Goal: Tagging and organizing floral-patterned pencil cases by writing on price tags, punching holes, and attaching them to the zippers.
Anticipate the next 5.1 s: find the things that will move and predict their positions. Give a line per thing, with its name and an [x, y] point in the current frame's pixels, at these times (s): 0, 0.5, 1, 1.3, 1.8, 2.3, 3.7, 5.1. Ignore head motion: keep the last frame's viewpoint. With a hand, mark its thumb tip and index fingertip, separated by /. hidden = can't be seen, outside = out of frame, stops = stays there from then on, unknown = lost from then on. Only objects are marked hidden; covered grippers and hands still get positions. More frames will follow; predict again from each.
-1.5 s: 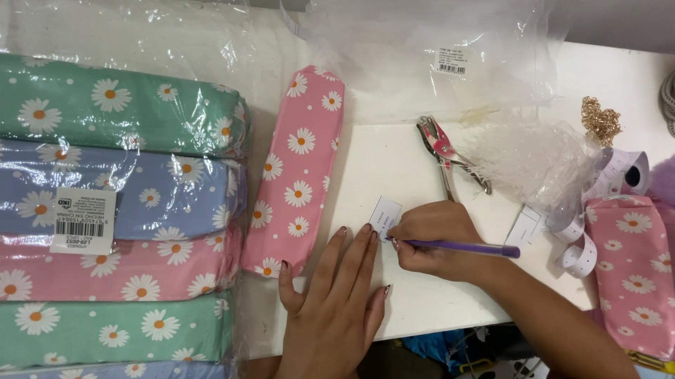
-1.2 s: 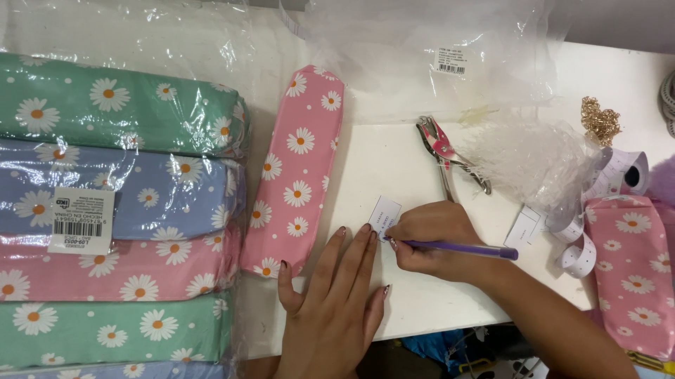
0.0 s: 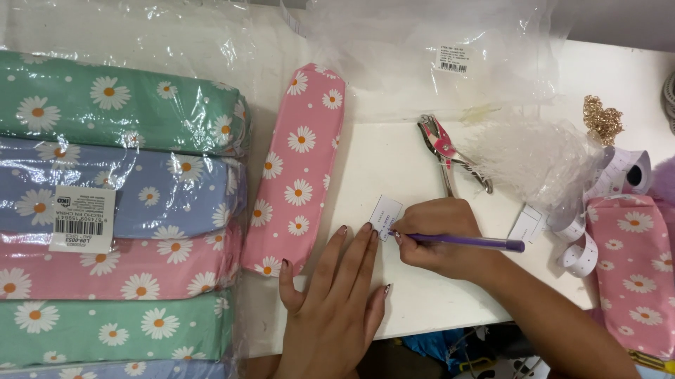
purple pen: [459, 239] [457, 239] [452, 241] [467, 234] [422, 174] [396, 165] stops
small white price tag: [386, 215] [386, 215] [386, 215] [386, 215] [386, 215] [386, 215] [401, 196] [412, 196]
metal hole punch: [447, 153] [447, 153] [447, 153] [447, 153] [447, 153] [447, 153] [446, 157] [474, 166]
left hand: [381, 282]/[372, 235] [381, 281]/[372, 234] [382, 281]/[372, 236] [383, 282]/[373, 236] [392, 287]/[385, 239] [397, 290]/[389, 244] [423, 240]/[378, 198] [430, 216]/[396, 219]
right hand: [399, 231]/[394, 236] [398, 230]/[393, 234] [393, 229]/[389, 232] [403, 228]/[396, 228] [408, 204]/[444, 227] [412, 214]/[404, 193] [464, 196]/[464, 162] [466, 184]/[480, 179]

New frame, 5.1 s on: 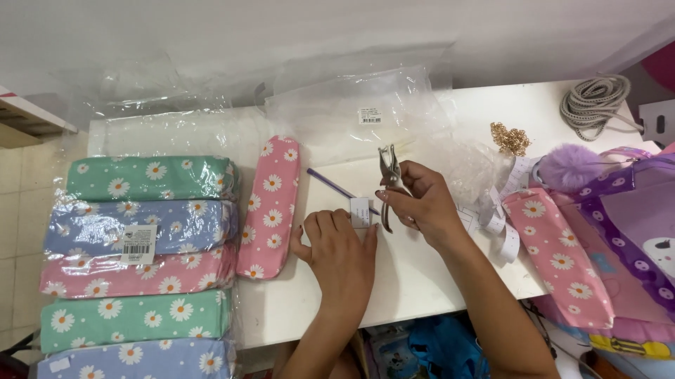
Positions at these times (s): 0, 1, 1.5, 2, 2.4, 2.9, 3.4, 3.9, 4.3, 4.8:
small white price tag: [360, 212] [339, 216] [345, 217] [348, 223] [337, 219] [336, 218] [347, 218] [371, 252] [372, 254] [367, 249]
metal hole punch: [392, 183] [386, 185] [393, 170] [396, 179] [378, 202] [369, 177] [392, 172] [413, 182] [386, 208] [386, 212]
left hand: [371, 223]/[343, 227] [331, 231]/[323, 215] [338, 235]/[326, 214] [339, 239]/[328, 224] [330, 237]/[317, 224] [329, 237]/[318, 223] [339, 235]/[328, 220] [355, 255]/[357, 248] [360, 254]/[362, 247] [355, 251]/[364, 247]
right hand: [379, 194]/[388, 189] [391, 194]/[378, 187] [383, 193]/[379, 175] [379, 188]/[393, 183] [365, 202]/[388, 207] [371, 202]/[382, 195] [389, 196]/[433, 154] [436, 118]/[400, 136] [409, 146]/[374, 168] [401, 158]/[372, 173]

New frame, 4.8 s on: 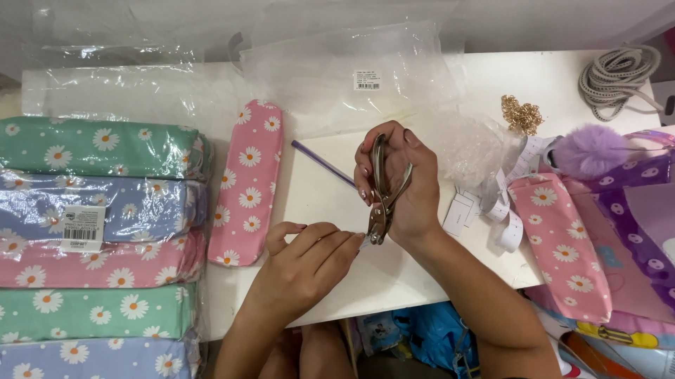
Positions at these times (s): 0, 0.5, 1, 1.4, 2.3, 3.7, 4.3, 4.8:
small white price tag: [361, 239] [360, 237] [361, 239] [362, 238] [363, 238] [354, 234] [346, 237] [350, 243]
metal hole punch: [384, 198] [382, 196] [383, 200] [385, 200] [390, 200] [382, 189] [374, 196] [370, 195]
left hand: [346, 242]/[357, 238] [344, 241]/[355, 239] [348, 243]/[358, 240] [347, 246]/[357, 239] [345, 246]/[359, 240] [363, 254]/[348, 227] [332, 237]/[340, 235] [330, 240]/[336, 240]
right hand: [406, 133]/[370, 152] [400, 134]/[370, 152] [404, 137]/[376, 156] [406, 138]/[379, 155] [416, 141]/[387, 159] [435, 127]/[397, 192] [438, 146]/[384, 199] [426, 127]/[382, 186]

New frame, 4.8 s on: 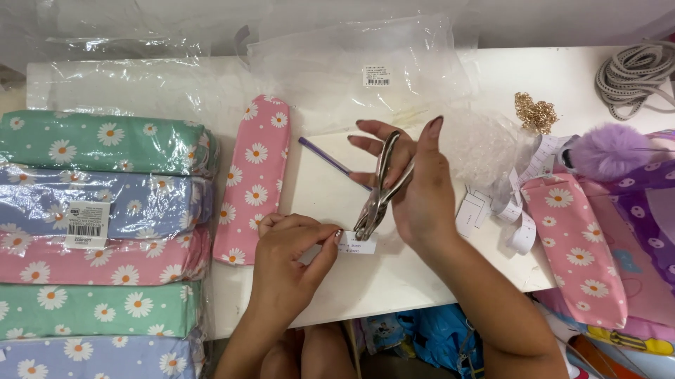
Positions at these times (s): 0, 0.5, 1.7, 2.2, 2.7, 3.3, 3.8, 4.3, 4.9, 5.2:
small white price tag: [358, 243] [357, 239] [351, 236] [342, 212] [342, 216] hidden hidden hidden hidden hidden
metal hole punch: [380, 194] [384, 178] [353, 192] [425, 239] stops
clear plastic tag fastener: hidden hidden hidden hidden hidden [425, 145] [421, 172] [415, 184] [420, 182] [414, 181]
left hand: [337, 239]/[343, 239] [337, 237]/[343, 239] [333, 231]/[341, 225] [321, 222]/[324, 221] [319, 225]/[319, 217] [416, 164]/[419, 158] [401, 188]/[409, 175] [405, 184]/[405, 180] [412, 188]/[411, 183] [403, 180]/[403, 182]
right hand: [440, 123]/[392, 185] [457, 115]/[398, 155] [328, 196]/[336, 182] [384, 147]/[385, 131] [427, 137]/[438, 125] [440, 145]/[439, 142] [429, 181]/[416, 179] [419, 187]/[414, 183] [427, 177]/[422, 178] [427, 187]/[413, 184]

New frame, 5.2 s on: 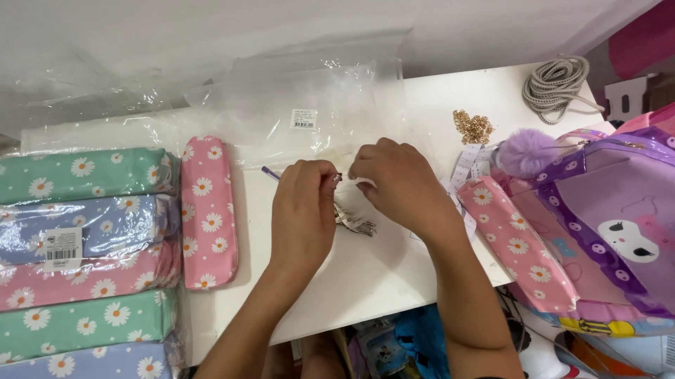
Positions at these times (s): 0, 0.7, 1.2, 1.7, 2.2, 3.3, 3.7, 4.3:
small white price tag: hidden hidden [299, 234] [304, 230] [291, 212] [296, 213] [290, 218] [294, 222]
clear plastic tag fastener: [347, 178] [327, 197] [303, 222] [317, 212] [311, 197] [302, 208] [302, 212] [299, 219]
left hand: [331, 177]/[332, 178] [322, 199]/[323, 197] [283, 213]/[288, 207] [303, 242]/[293, 228] [292, 223]/[279, 212] [300, 217]/[292, 207] [277, 230]/[294, 208] [294, 221]/[296, 212]
right hand: [364, 183]/[352, 182] [334, 200]/[326, 194] [320, 231]/[311, 236] [328, 209]/[332, 220] [323, 194]/[315, 197] [306, 214]/[307, 225] [308, 217]/[307, 228] [307, 230]/[307, 239]

